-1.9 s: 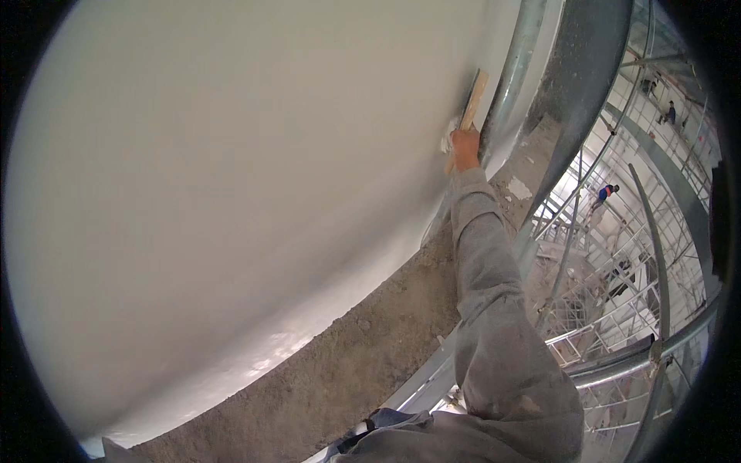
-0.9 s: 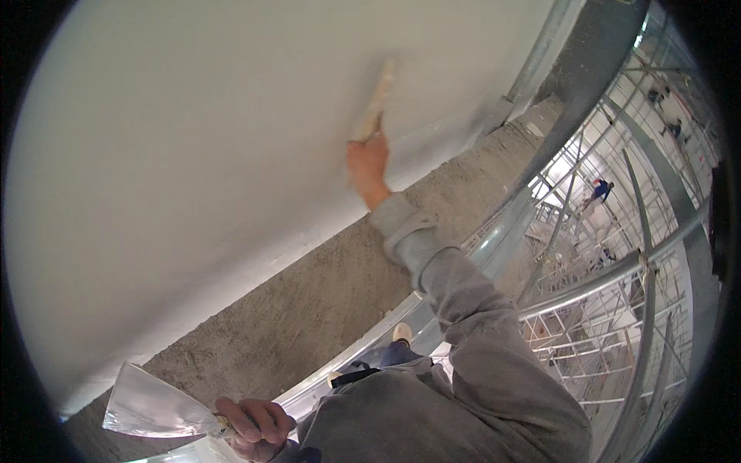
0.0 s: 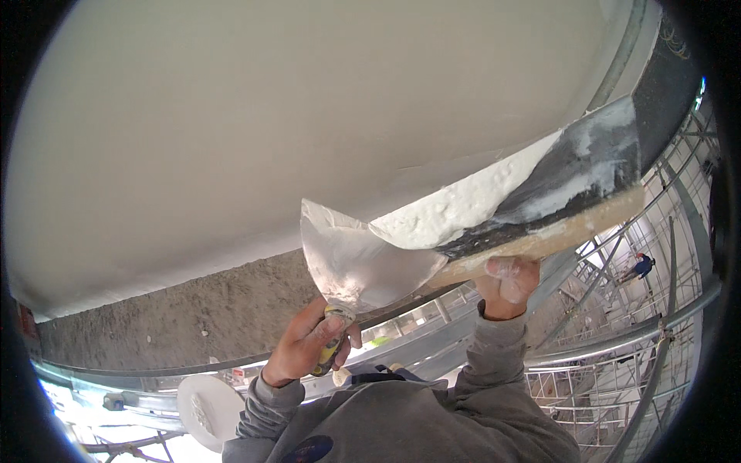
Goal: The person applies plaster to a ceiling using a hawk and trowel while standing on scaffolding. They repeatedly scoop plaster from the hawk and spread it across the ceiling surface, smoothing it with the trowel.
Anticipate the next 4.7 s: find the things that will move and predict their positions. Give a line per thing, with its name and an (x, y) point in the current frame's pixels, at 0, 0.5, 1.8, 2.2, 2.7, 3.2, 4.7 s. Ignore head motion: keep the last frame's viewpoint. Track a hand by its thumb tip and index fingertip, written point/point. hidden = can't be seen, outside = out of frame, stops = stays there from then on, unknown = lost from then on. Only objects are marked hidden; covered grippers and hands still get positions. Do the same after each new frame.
wide skimming blade with wooden grip: (527, 203) (558, 166) (563, 115) (532, 119) (385, 119) (437, 172) (561, 116)
putty knife with yellow-black handle: (359, 266) (277, 234) (360, 209) (333, 231) (213, 291) (247, 306) (321, 227)
left hand: (338, 319)/(355, 310) (285, 311)/(308, 278) (388, 262)/(397, 252) (350, 273)/(367, 275) (217, 336)/(239, 326) (238, 358)/(255, 342) (346, 291)/(365, 263)
right hand: (503, 271)/(512, 213) (535, 215)/(533, 198) (554, 124)/(563, 116) (521, 135)/(532, 123) (372, 168)/(398, 132) (413, 247)/(415, 219) (552, 126)/(561, 123)

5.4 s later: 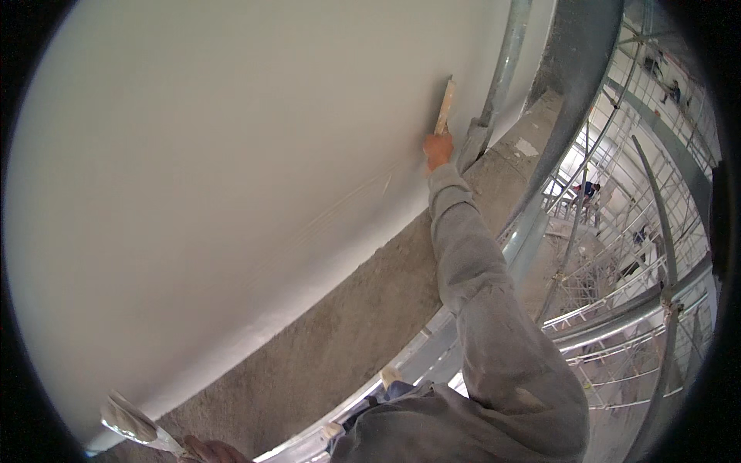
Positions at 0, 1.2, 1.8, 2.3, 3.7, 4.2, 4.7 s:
wide skimming blade with wooden grip: (442, 116) (160, 345) outside (549, 316) (247, 242) (127, 350) (160, 351)
putty knife with yellow-black handle: (137, 425) hidden outside (299, 433) (151, 462) hidden outside
right hand: (432, 137)/(442, 125) (192, 384)/(179, 380) outside (543, 359)/(545, 341) (251, 274)/(252, 228) (148, 383)/(136, 351) (165, 375)/(166, 356)

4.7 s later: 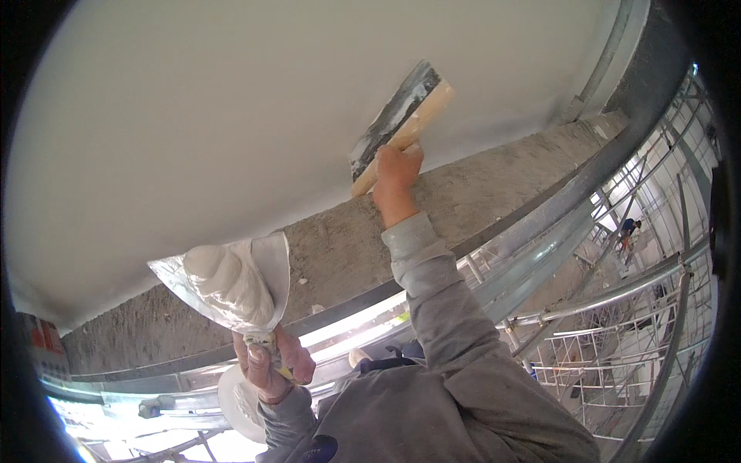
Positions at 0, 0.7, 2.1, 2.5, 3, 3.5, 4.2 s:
wide skimming blade with wooden grip: (399, 125) (413, 134) (591, 94) (519, 86) (379, 89) (383, 96) (356, 105)
putty knife with yellow-black handle: (235, 287) (207, 282) (339, 257) (396, 314) (387, 366) (403, 386) (472, 378)
left hand: (248, 344)/(250, 305) (218, 343)/(231, 306) (379, 317)/(364, 284) (448, 339)/(413, 322) (431, 375)/(411, 363) (442, 386)/(420, 378) (503, 366)/(489, 364)
right hand: (384, 151)/(390, 137) (401, 146)/(412, 130) (628, 121)/(625, 111) (544, 86)/(533, 68) (399, 119)/(379, 127) (399, 130)/(383, 127) (378, 138)/(373, 135)

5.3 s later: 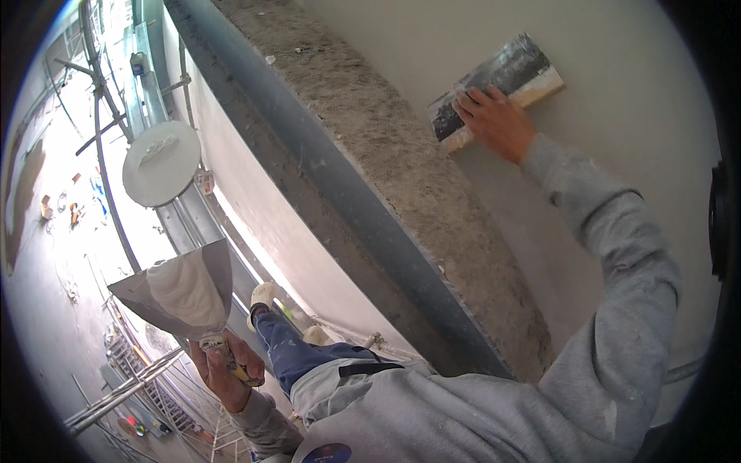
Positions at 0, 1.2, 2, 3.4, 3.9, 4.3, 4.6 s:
wide skimming blade with wooden grip: (496, 90) (632, 199) outside outside outside outside outside
putty knife with yellow-black handle: (183, 295) (282, 269) (525, 376) (516, 457) outside outside (464, 461)
left hand: (205, 350)/(204, 319) (287, 339)/(293, 312) (494, 382)/(477, 388) (496, 461)/(489, 453) outside/(481, 461) (462, 462)/outside (453, 446)/(468, 452)
right hand: (476, 127)/(469, 110) (614, 219)/(605, 193) outside outside outside outside outside

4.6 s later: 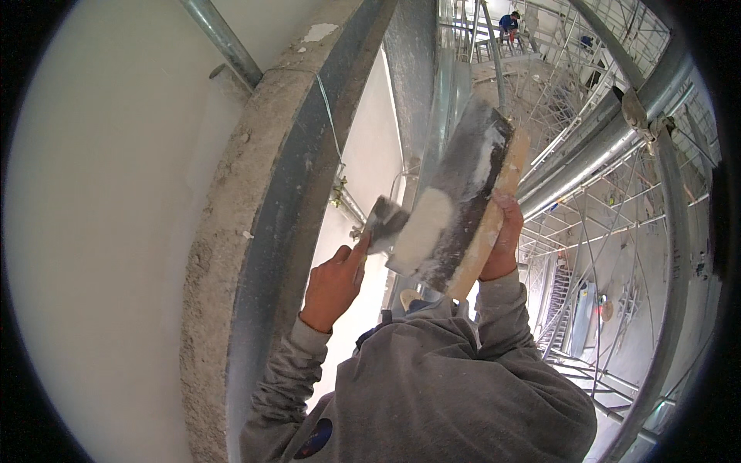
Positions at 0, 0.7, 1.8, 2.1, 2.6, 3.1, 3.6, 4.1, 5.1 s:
wide skimming blade with wooden grip: (461, 199) (398, 134) (215, 66) (220, 66) (240, 75) (187, 186) (163, 325) (157, 458) (211, 64)
putty knife with yellow-black handle: (383, 225) (317, 296) outside (170, 462) outside outside hidden outside outside
left hand: (360, 269)/(364, 237) (326, 337)/(319, 323) outside outside outside outside outside outside outside
right hand: (500, 192)/(486, 182) (414, 179)/(405, 170) (225, 91)/(227, 72) (227, 89)/(228, 71) (250, 112)/(252, 112) (209, 221)/(209, 218) (188, 346)/(182, 343) outside (214, 107)/(223, 96)

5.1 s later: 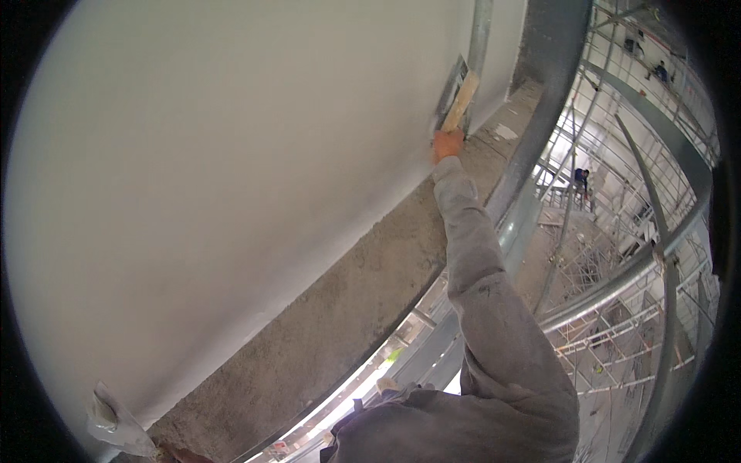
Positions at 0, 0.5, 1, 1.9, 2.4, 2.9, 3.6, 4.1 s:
wide skimming blade with wooden grip: (455, 104) (434, 113) (427, 128) (233, 274) (173, 360) outside (553, 319) (511, 316)
putty knife with yellow-black handle: (119, 426) (113, 419) (102, 425) hidden outside (242, 454) (376, 342) (358, 367)
left hand: (149, 454)/(174, 458) (127, 435)/(145, 436) (95, 426)/(108, 425) unknown
right hand: (438, 132)/(444, 130) (424, 133)/(428, 132) (417, 162)/(420, 159) (231, 306)/(235, 278) (199, 404)/(192, 397) outside/(359, 462) (558, 348)/(550, 327) (520, 358)/(518, 343)

